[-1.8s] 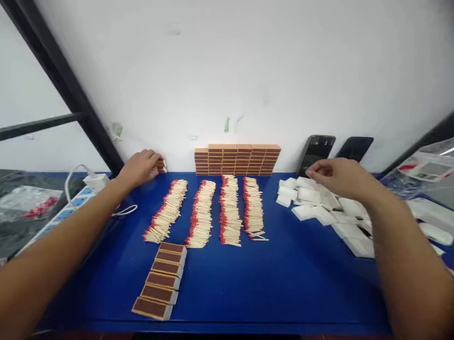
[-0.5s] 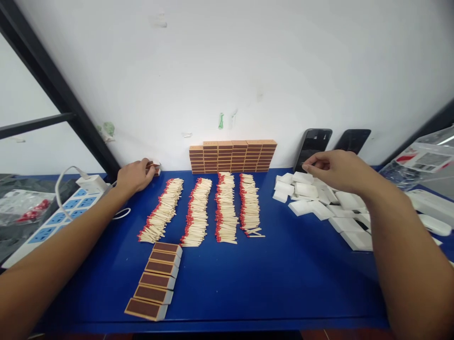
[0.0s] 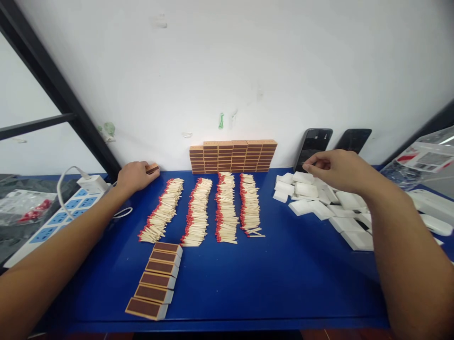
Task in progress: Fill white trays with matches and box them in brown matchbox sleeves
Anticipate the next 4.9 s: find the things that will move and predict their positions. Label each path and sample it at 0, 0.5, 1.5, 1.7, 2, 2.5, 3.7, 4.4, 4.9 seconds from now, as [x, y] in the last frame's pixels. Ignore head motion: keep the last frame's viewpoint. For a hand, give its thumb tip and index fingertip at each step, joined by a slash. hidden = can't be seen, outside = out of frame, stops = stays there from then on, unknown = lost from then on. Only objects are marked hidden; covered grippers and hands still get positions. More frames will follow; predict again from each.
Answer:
brown matchbox sleeve: [152, 168] [215, 248] [247, 266] [245, 267] [214, 213] [202, 198] [226, 190] [234, 263] [234, 263]
brown matchbox sleeve: [152, 174] [209, 255] [214, 279] [211, 280] [211, 280] [211, 280] [211, 280] [211, 280] [217, 263]
white tray of matches: hidden hidden hidden hidden hidden hidden [138, 199] [133, 201] [127, 202]
left hand: [160, 170]/[148, 174] [217, 259]/[207, 252] [225, 289]/[214, 257] [228, 271]/[219, 246] [220, 231]/[219, 210] [208, 212]/[204, 195] [145, 206]/[144, 199] [171, 200]/[173, 194] [140, 260]/[140, 246]
right hand: [305, 169]/[307, 171] [304, 170]/[304, 171] [266, 285]/[256, 256] [266, 289]/[259, 259] [228, 229]/[228, 215] [217, 208]/[223, 200] [233, 187]/[240, 182] [237, 286]/[212, 254] [225, 279]/[217, 257]

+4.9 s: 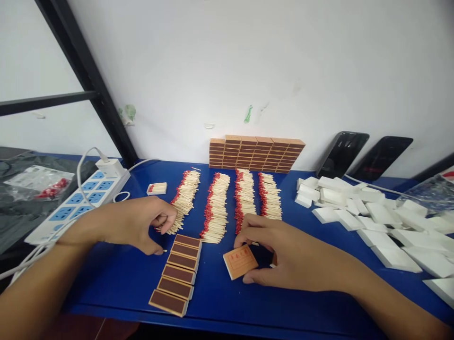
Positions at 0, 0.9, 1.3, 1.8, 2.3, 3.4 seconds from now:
brown matchbox sleeve: [240, 262] [238, 230] [233, 218] [226, 212] [230, 214] [274, 224]
white tray of matches: hidden hidden hidden [208, 215] [209, 218] [161, 173]
left hand: [158, 248]/[159, 235] [167, 230]/[156, 211] [231, 234]/[237, 209] [225, 226]/[228, 201] [224, 224]/[226, 201] [171, 183]/[168, 170]
right hand: [249, 279]/[240, 255] [238, 247]/[236, 225] [233, 230]/[235, 202] [233, 225]/[242, 216] [233, 226]/[233, 221] [277, 234]/[266, 217]

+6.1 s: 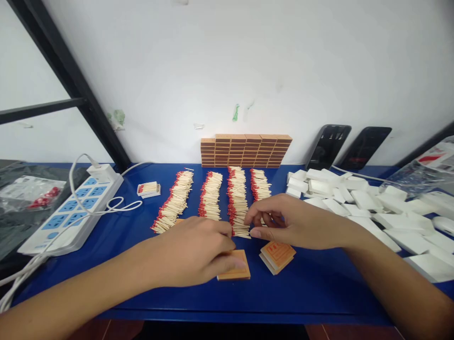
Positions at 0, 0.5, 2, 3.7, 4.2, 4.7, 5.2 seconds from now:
brown matchbox sleeve: hidden [231, 241] [240, 205] [283, 249] stops
brown matchbox sleeve: [168, 285] [168, 285] [168, 285] [229, 260] [234, 225] [233, 204] [241, 207]
white tray of matches: hidden hidden [221, 210] hidden [289, 216] stops
left hand: [240, 258]/[228, 261] [233, 266]/[222, 237] [233, 223]/[227, 201] [233, 296]/[213, 252] [231, 235]/[227, 217] [234, 216]/[226, 198] [232, 229]/[245, 209]
right hand: [251, 234]/[250, 232] [242, 260]/[237, 238] [247, 217]/[245, 201] unknown

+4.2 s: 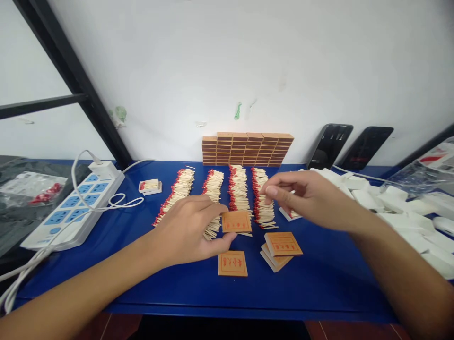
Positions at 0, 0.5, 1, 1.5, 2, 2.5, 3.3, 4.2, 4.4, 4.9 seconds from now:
brown matchbox sleeve: [236, 222] [236, 201] [244, 204] [252, 206] [297, 205] stops
brown matchbox sleeve: [233, 263] [233, 263] [233, 263] [233, 263] [233, 263] [233, 263] [245, 237] [241, 205] [241, 204] [243, 207]
white tray of matches: hidden [218, 209] [224, 210] [229, 211] [238, 232] [237, 247] stops
left hand: [233, 232]/[229, 215] [237, 214]/[228, 195] [234, 226]/[248, 205] [240, 225]/[231, 202] [238, 242]/[244, 222] [239, 259]/[241, 240] [239, 249]/[236, 228] [236, 216]/[236, 198] [234, 215]/[237, 195] [237, 216]/[245, 197]
right hand: [264, 192]/[266, 200] [239, 209]/[248, 212] [245, 211]/[238, 211] [253, 220]/[246, 197] [300, 216]/[284, 200] [289, 207]/[278, 195] [277, 188]/[277, 188] [247, 214]/[255, 203] [248, 208]/[250, 198] [250, 205]/[252, 205]

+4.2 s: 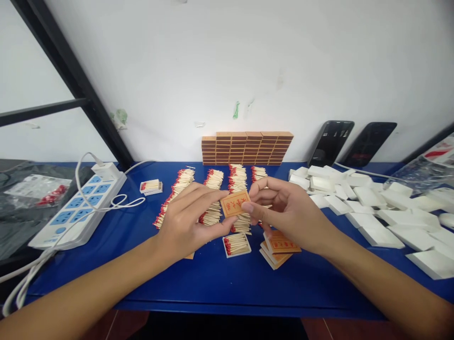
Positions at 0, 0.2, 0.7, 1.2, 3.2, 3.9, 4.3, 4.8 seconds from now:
brown matchbox sleeve: [235, 203] [235, 202] [236, 205] [240, 213] [276, 239] [217, 150] [190, 121] [199, 122]
white tray of matches: hidden hidden [221, 214] hidden [220, 276] stops
left hand: [233, 214]/[232, 196] [231, 214]/[233, 194] [233, 215]/[241, 195] [228, 216]/[247, 200] [210, 280]/[218, 260] [215, 175]/[213, 153] [187, 167]/[188, 161] [201, 144]/[195, 140]
right hand: [242, 212]/[251, 201] [243, 206]/[247, 196] [245, 203]/[248, 204] [244, 202]/[243, 204] [279, 271]/[267, 246] [206, 173]/[205, 151] [186, 139]/[188, 125] [202, 139]/[201, 127]

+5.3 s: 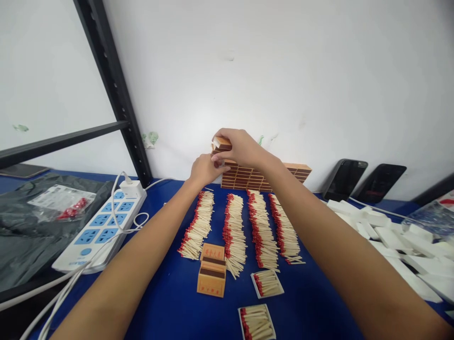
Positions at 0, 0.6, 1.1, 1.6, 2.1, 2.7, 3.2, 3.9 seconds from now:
brown matchbox sleeve: [222, 144] [211, 158] [205, 170] [211, 170] [205, 175] [209, 180] [210, 179] [217, 177]
left hand: [229, 167]/[220, 168] [213, 189]/[213, 186] [191, 185]/[198, 182] [213, 188]/[214, 186] [197, 187]/[202, 181] [205, 187]/[204, 183] [210, 187]/[204, 187] [216, 184]/[204, 187]
right hand: [216, 156]/[222, 147] [206, 173]/[209, 163] [205, 183]/[205, 172] [210, 183]/[212, 172] [206, 183]/[206, 174] [208, 184]/[207, 175] [207, 181]/[209, 175] [331, 231]/[319, 219]

